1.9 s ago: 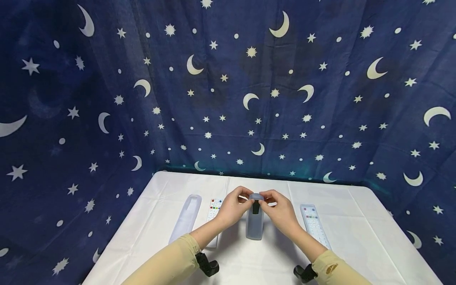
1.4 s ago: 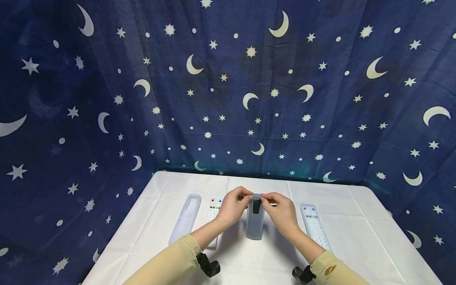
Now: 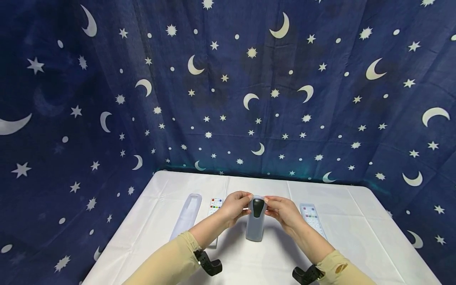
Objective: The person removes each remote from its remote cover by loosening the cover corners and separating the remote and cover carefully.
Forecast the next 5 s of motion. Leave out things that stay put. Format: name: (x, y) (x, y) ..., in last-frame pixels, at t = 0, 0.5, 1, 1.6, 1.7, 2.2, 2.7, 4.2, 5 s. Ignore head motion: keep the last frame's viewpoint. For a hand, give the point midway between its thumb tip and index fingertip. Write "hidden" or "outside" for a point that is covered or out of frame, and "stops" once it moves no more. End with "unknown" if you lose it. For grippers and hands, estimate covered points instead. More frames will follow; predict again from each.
left hand: (255, 198) (254, 201) (253, 213) (252, 212) (252, 212) (252, 218) stops
right hand: (265, 201) (265, 205) (265, 209) (268, 213) (268, 213) (266, 218) (267, 219) (266, 199) (262, 195)

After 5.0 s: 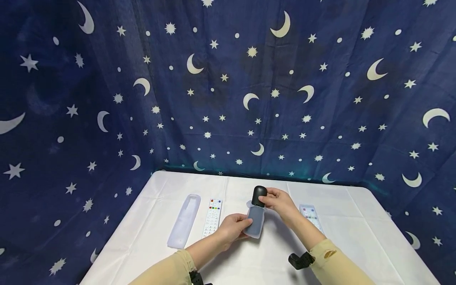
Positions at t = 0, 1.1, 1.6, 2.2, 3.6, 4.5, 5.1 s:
short translucent remote cover: (254, 222) (256, 222) (256, 225) (255, 225) (255, 229) (256, 232) (256, 237)
left hand: (254, 221) (257, 224) (260, 230) stops

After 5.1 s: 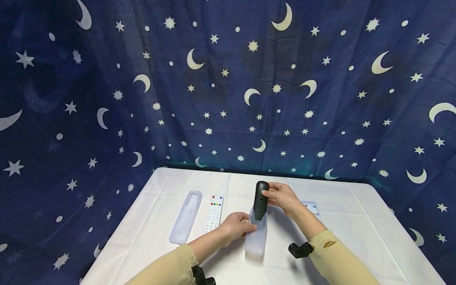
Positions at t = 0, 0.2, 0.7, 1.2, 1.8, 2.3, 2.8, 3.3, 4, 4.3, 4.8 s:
black remote control: (261, 203) (262, 202) (263, 201) (266, 197) (270, 192) (272, 195) (272, 198) stops
short translucent remote cover: (256, 234) (255, 234) (254, 237) (249, 242) (246, 229) (245, 220) stops
left hand: (258, 228) (257, 229) (256, 232) (252, 237) (247, 224) (245, 213) (243, 214) (244, 214) (244, 202) (247, 202) (251, 203)

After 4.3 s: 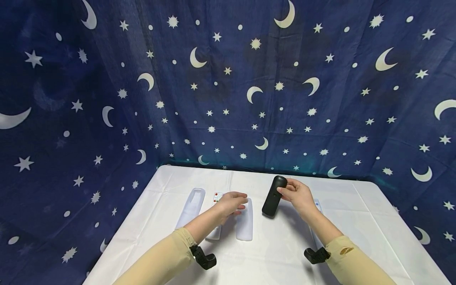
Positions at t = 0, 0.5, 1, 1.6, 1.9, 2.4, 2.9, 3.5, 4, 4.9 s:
black remote control: (274, 196) (274, 196) (273, 196) (270, 208) (269, 215) (270, 221) (270, 223) (274, 219) stops
left hand: (249, 200) (253, 201) (247, 206) (241, 212) (243, 213) (247, 216) (251, 218) (272, 213) (305, 222) (314, 225)
right hand: (281, 185) (280, 187) (278, 196) (272, 212) (274, 226) (275, 233) (279, 232) (308, 209) (327, 208) (333, 224)

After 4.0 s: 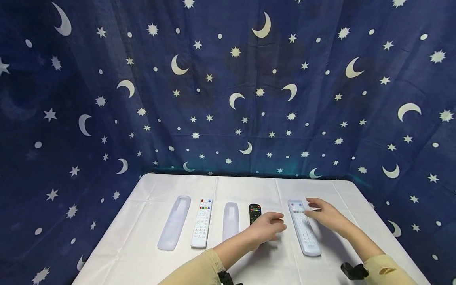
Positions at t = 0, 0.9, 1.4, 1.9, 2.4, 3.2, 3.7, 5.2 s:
white remote in translucent cover: (304, 227) (304, 227) (308, 227) (308, 226) (303, 215) (299, 199) (302, 196) (309, 206)
left hand: (288, 222) (297, 224) (299, 227) (300, 227) (295, 216) (292, 199) (294, 198) (293, 211)
right hand: (308, 207) (315, 222) (312, 224) (311, 223) (306, 212) (302, 198) (304, 195) (307, 210)

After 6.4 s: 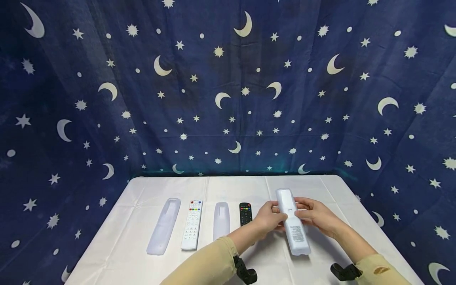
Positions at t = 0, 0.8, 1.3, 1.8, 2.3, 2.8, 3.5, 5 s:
white remote in translucent cover: (293, 222) (287, 207) (287, 208) (288, 208) stops
left hand: (286, 211) (284, 198) (285, 184) (287, 185) (288, 184) (287, 183) (288, 183) (285, 191)
right hand: (296, 207) (295, 196) (295, 198) (296, 187) (296, 183) (297, 183) (299, 182) (302, 190)

